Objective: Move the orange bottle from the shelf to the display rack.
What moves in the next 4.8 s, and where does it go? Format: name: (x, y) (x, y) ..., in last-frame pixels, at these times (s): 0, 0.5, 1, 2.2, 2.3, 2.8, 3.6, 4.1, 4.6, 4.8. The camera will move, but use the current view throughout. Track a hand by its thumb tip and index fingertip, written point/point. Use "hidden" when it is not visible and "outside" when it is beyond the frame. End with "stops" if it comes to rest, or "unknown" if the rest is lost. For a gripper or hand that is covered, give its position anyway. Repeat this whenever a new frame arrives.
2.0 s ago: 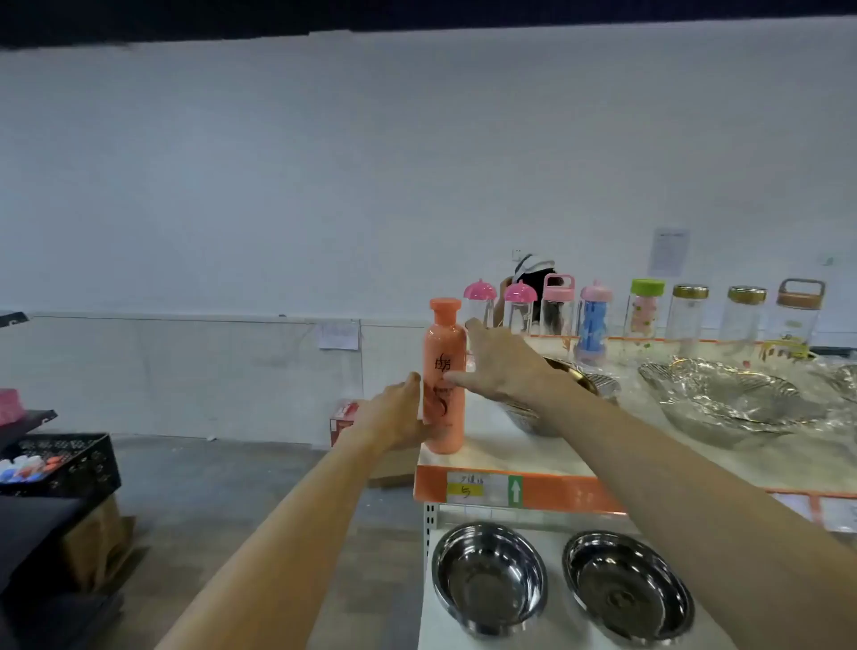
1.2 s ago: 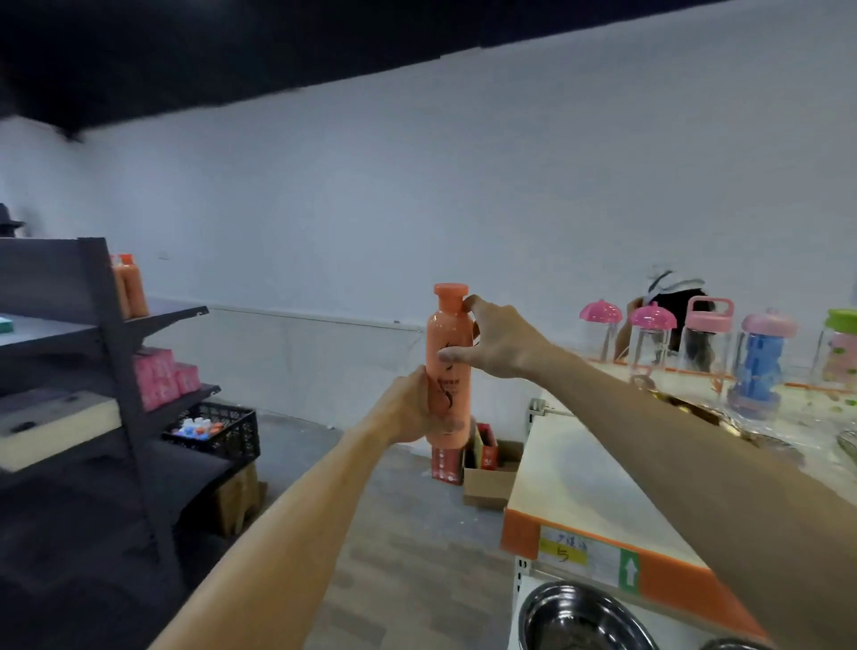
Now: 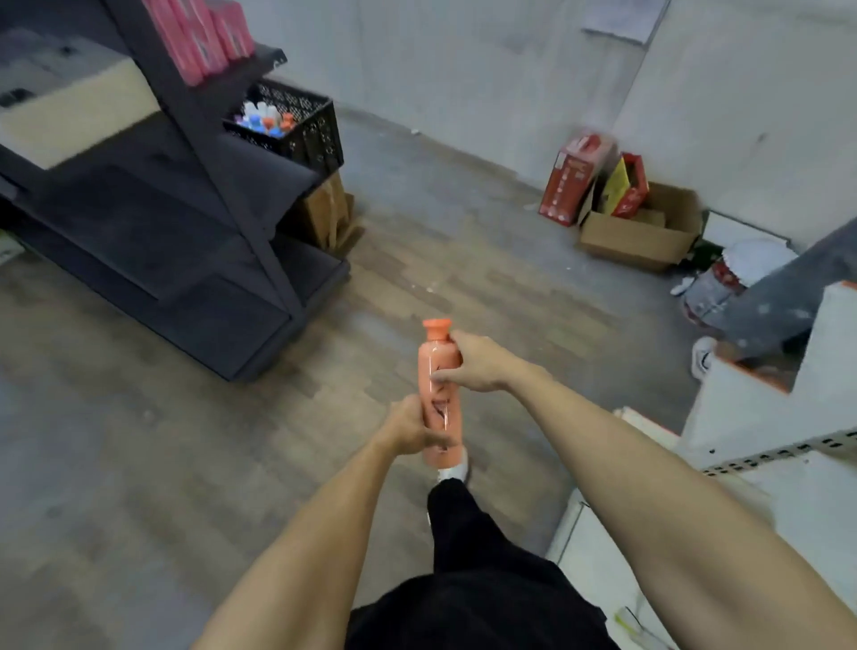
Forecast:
orange bottle: (439, 393) (447, 276) (421, 193) (450, 65) (449, 62) (426, 23) (324, 11) (291, 15) outside outside
left hand: (459, 447)/(438, 425) (464, 308)/(449, 309) (431, 219)/(420, 217) (460, 79)/(448, 86) (459, 77)/(447, 83) (436, 35)/(426, 44) (342, 18)/(330, 31) (307, 13)/(302, 30) outside outside
right hand: (430, 379)/(446, 351) (440, 262)/(449, 253) (417, 179)/(424, 176) (447, 51)/(450, 54) (446, 48)/(449, 51) (422, 10)/(425, 13) outside/(310, 4) (281, 4)/(269, 14) outside outside

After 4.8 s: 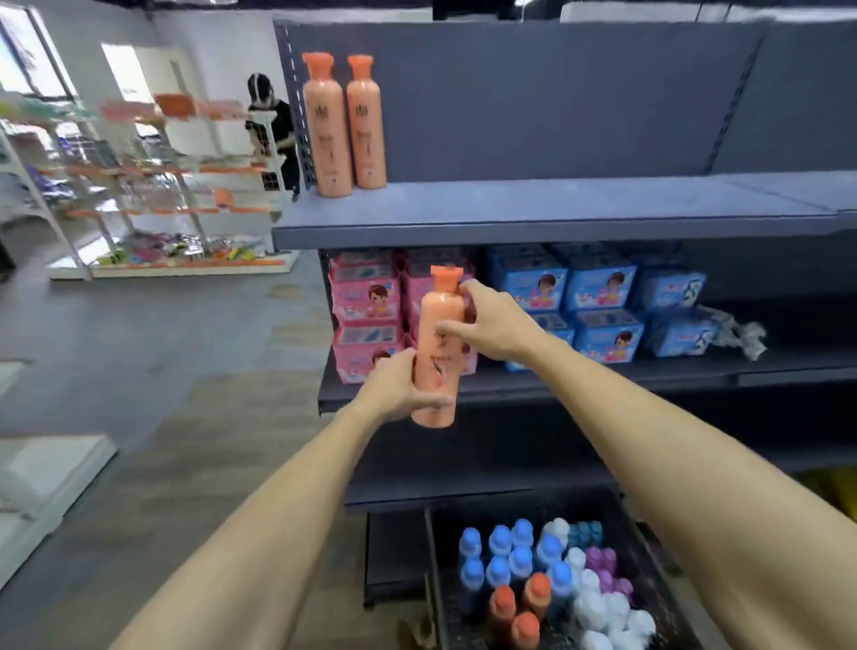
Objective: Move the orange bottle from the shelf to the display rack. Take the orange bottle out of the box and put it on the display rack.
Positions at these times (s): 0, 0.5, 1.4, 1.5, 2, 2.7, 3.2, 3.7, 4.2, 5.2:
orange bottle: (439, 348) (357, 143) (314, 141) (317, 140) (320, 137) stops
orange bottle: (525, 634) (525, 634) (525, 634) (525, 634) (525, 634) (525, 634) (525, 634) (525, 634) (525, 634) (525, 614)
left hand: (453, 402)/(427, 373) (381, 209)/(357, 174) (332, 188)/(313, 167) (335, 189)/(316, 166) (338, 185)/(317, 167) (333, 189)/(320, 175) (473, 220)/(453, 215) (533, 415)/(516, 410) (521, 589)/(509, 580) (516, 636)/(506, 605)
right hand: (437, 327)/(454, 305) (346, 103)/(364, 71) (306, 115)/(319, 87) (308, 116)/(323, 91) (312, 117)/(326, 91) (361, 145)/(354, 148) (487, 212)/(483, 195) (552, 402)/(546, 384) (550, 581)/(545, 563) (535, 608)/(529, 581)

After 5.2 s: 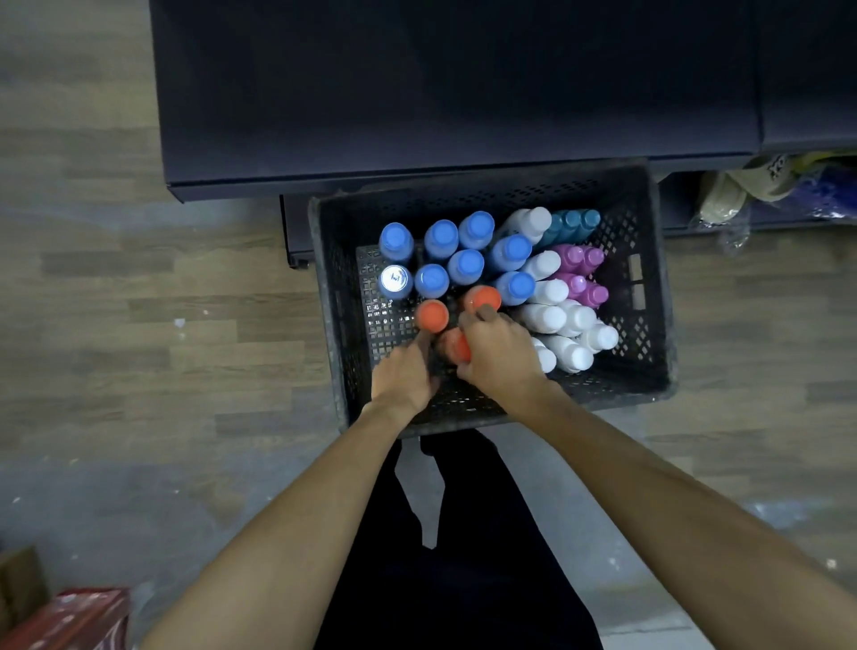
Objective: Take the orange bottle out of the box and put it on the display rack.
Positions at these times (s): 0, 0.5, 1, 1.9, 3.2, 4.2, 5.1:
orange bottle: (455, 348) (489, 275) outside hidden hidden hidden hidden
left hand: (436, 380)/(430, 341) (497, 324)/(479, 258) (641, 60)/outside unknown
right hand: (466, 362)/(466, 325) (514, 265)/(552, 150) unknown

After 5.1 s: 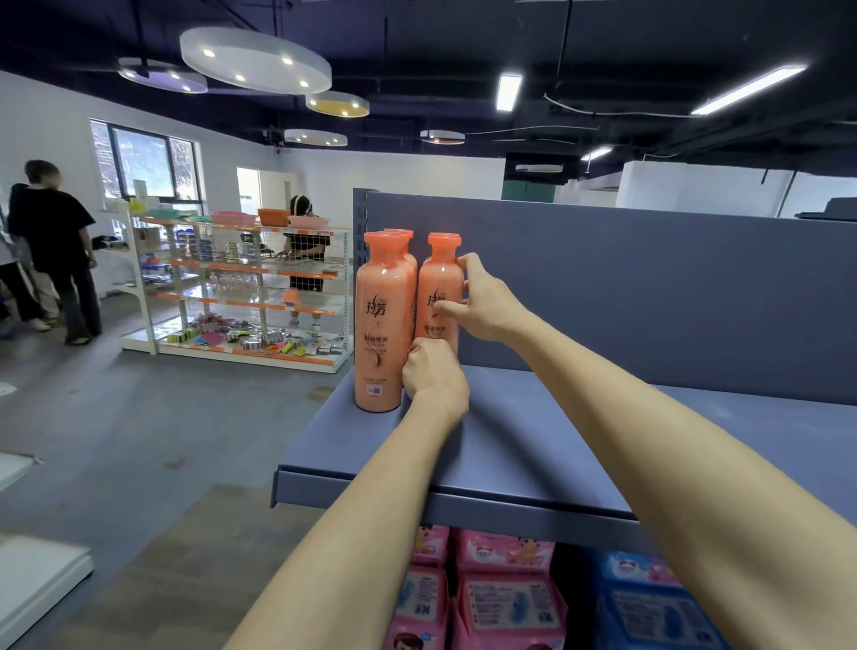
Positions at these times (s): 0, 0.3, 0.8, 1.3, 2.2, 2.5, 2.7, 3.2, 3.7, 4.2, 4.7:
left hand: (431, 368)/(419, 349) (463, 380)/(432, 357) (476, 395)/(452, 367) (602, 501)/(568, 467) outside outside outside outside outside outside outside
right hand: (434, 306)/(452, 273) (446, 327)/(472, 277) (516, 351)/(519, 305) (636, 472)/(637, 415) outside outside outside outside outside outside outside

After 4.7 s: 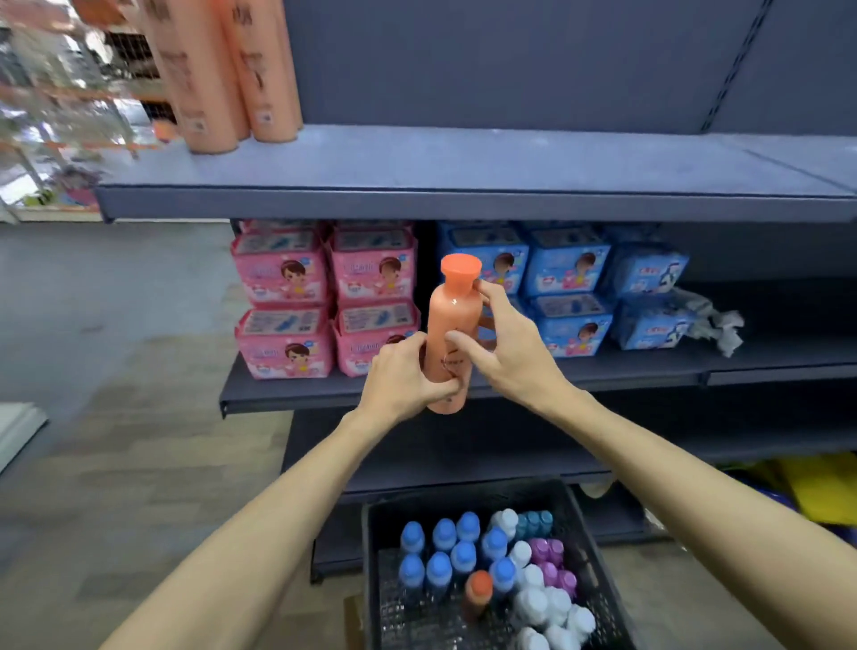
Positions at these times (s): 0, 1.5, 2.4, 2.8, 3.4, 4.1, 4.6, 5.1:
orange bottle: (451, 335) (244, 53) (240, 42) (236, 40) stops
left hand: (464, 382)/(442, 362) (266, 103)/(231, 100) (248, 87)/(225, 88) (241, 101)/(221, 93) (263, 111)/(233, 95) (480, 292)/(451, 278) (492, 482)/(471, 470) (469, 588)/(452, 576)
right hand: (450, 335)/(466, 286) (213, 4)/outside (212, 13)/outside (221, 34)/outside (264, 62)/(285, 32) (494, 262)/(504, 238) (520, 469)/(525, 452) (489, 582)/(497, 564)

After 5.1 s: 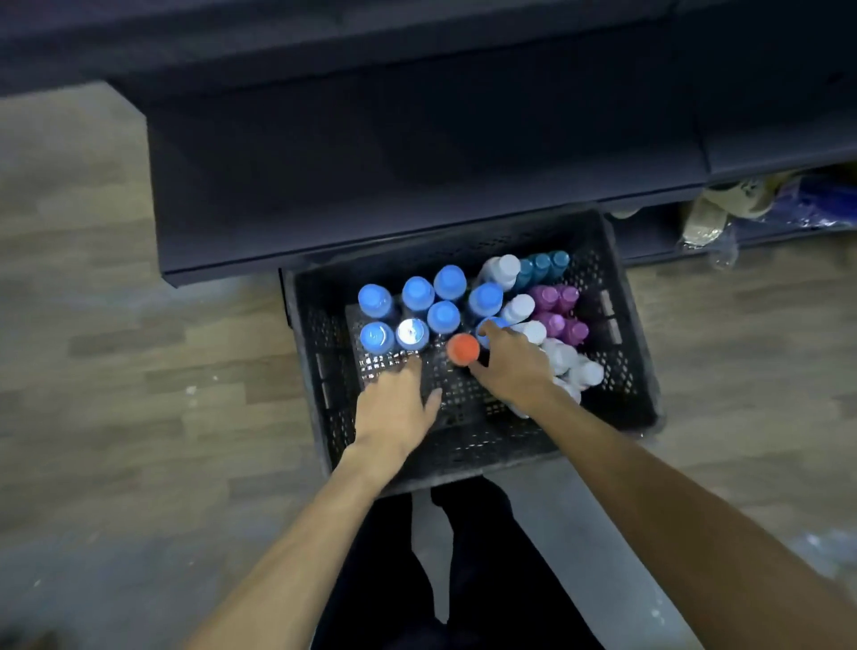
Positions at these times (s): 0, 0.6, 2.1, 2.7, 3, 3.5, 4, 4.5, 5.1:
right hand: (471, 361)/(485, 336) (456, 358)/(463, 330) unknown

